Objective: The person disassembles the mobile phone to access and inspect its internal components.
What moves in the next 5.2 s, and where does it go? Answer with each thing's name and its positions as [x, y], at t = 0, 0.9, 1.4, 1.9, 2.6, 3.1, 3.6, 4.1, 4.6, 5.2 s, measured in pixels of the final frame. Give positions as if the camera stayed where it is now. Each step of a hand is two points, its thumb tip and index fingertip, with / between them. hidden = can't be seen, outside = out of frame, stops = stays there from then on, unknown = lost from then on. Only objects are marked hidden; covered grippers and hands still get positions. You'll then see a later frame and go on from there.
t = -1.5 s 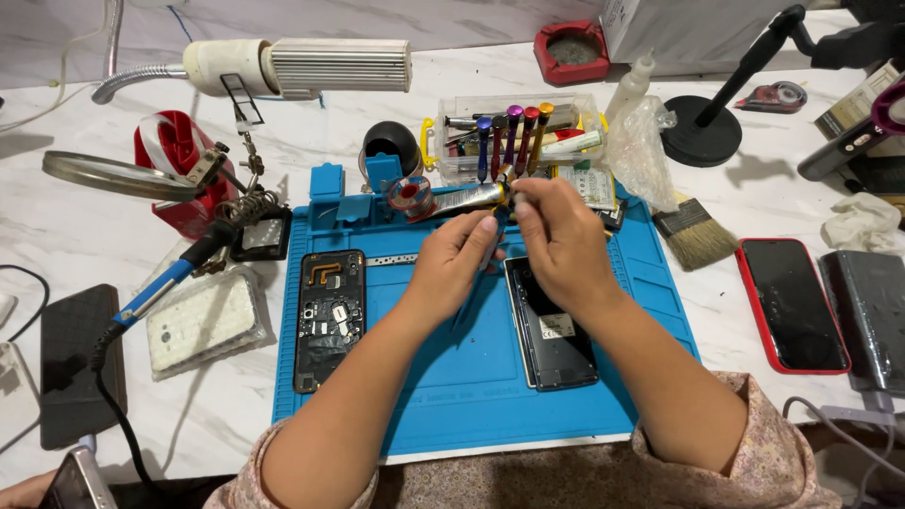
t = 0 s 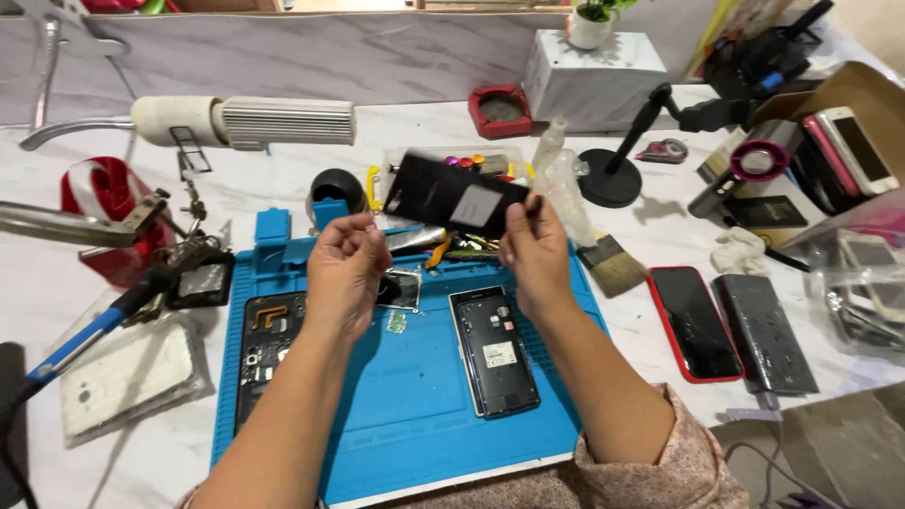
dark phone back cover with white sticker: [458, 197] [466, 192] [465, 191] [515, 151] [450, 211] [456, 267] [453, 275] [453, 276] [453, 278] [453, 270]
black phone body with battery label: [496, 351] [503, 370] [472, 349] [427, 252] [405, 244] [433, 250] [443, 273] [445, 278] [447, 279] [448, 271]
small flat metal pry tool: [533, 205] [542, 200] [542, 200] [577, 201] [539, 208] hidden hidden hidden hidden hidden
left hand: [379, 228]/[368, 219] [463, 382]/[499, 334] [477, 356]/[464, 327] [413, 248]/[417, 245] [406, 244]/[385, 210] [410, 241]/[427, 223] [435, 257]/[450, 238] [438, 290]/[452, 240] [442, 297]/[456, 243] [441, 297]/[453, 231]
right hand: [516, 207]/[518, 215] [521, 198]/[522, 209] [521, 198]/[520, 210] [556, 190]/[554, 193] [505, 202]/[514, 190] [495, 201]/[489, 204] [486, 209]/[480, 214] [487, 212]/[480, 220] [481, 214]/[482, 221] [502, 200]/[485, 216]

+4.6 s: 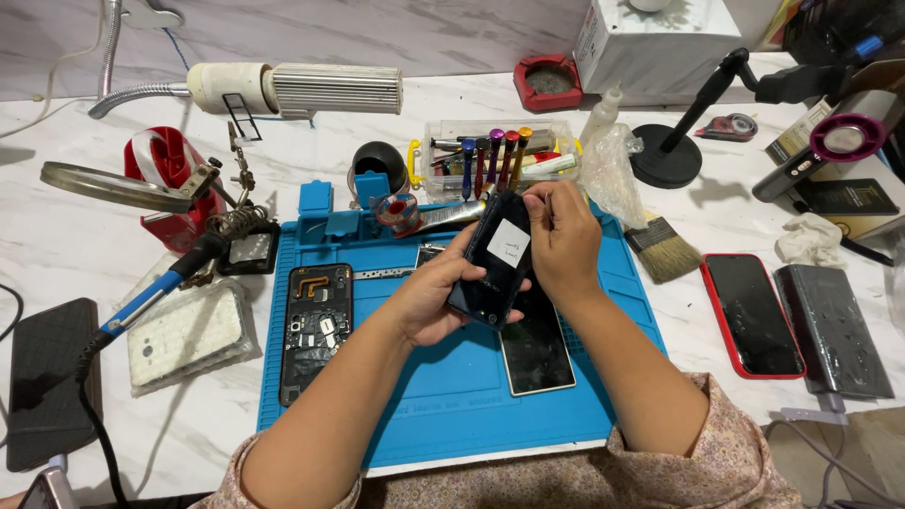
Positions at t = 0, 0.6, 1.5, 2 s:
dark phone back cover with white sticker: [496, 259] [496, 250] [478, 278] [472, 287]
black phone body with battery label: [489, 260] [492, 252] [477, 283] [470, 290]
left hand: [485, 278]/[501, 222] [484, 278]/[498, 209] [449, 219]/[480, 229] [451, 220]/[474, 241]
right hand: [530, 192]/[529, 199] [552, 177]/[531, 195] [490, 238]/[489, 257] [473, 267]/[497, 272]

